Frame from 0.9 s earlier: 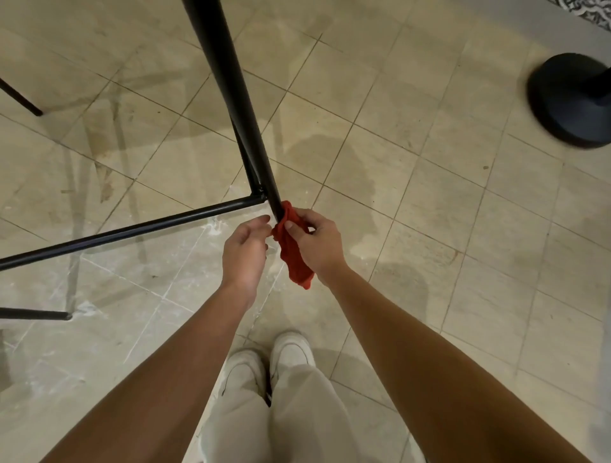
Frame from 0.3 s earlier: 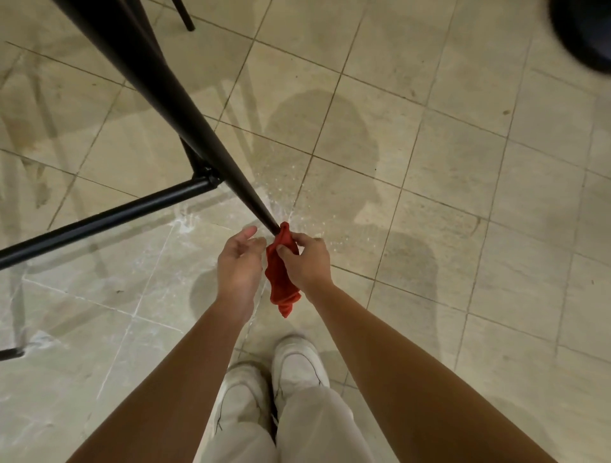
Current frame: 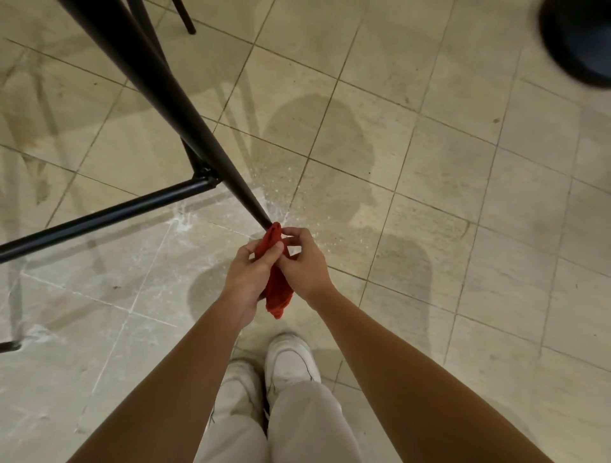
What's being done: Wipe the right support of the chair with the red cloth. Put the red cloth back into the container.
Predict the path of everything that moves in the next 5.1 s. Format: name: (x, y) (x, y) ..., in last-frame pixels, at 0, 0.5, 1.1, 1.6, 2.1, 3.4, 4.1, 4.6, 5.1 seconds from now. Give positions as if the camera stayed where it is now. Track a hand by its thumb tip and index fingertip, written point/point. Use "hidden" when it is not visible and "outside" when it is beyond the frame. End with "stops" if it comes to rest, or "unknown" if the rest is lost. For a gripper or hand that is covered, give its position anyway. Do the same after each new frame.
red cloth: (276, 272) (253, 261) (272, 253) (261, 241) (269, 243) hidden outside outside outside
left hand: (283, 242)/(271, 240) (236, 236)/(237, 227) (254, 223)/(262, 221) (241, 220)/(250, 204) (245, 214)/(254, 205) unknown
right hand: (272, 248)/(279, 231) (304, 223)/(292, 225) (312, 203)/(288, 210) (289, 177)/(260, 190) (300, 184)/(270, 194) unknown

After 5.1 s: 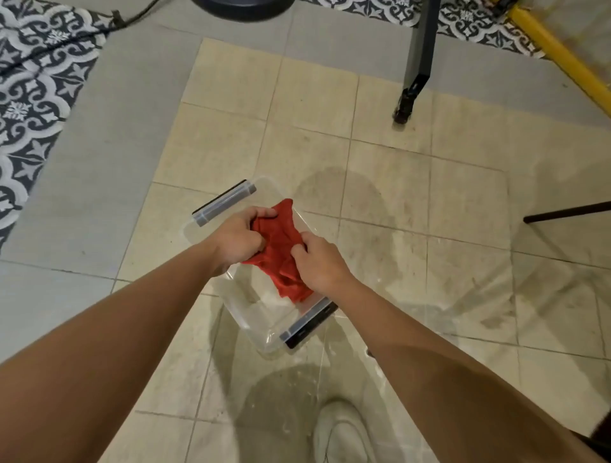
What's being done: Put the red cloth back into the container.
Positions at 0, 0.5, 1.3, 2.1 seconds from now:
left hand: (260, 245)/(278, 214) (267, 250)/(282, 238) (256, 241)/(268, 231) (271, 255)/(260, 232)
right hand: (298, 243)/(285, 235) (304, 251)/(298, 248) (280, 279)/(283, 277) (281, 280)/(291, 276)

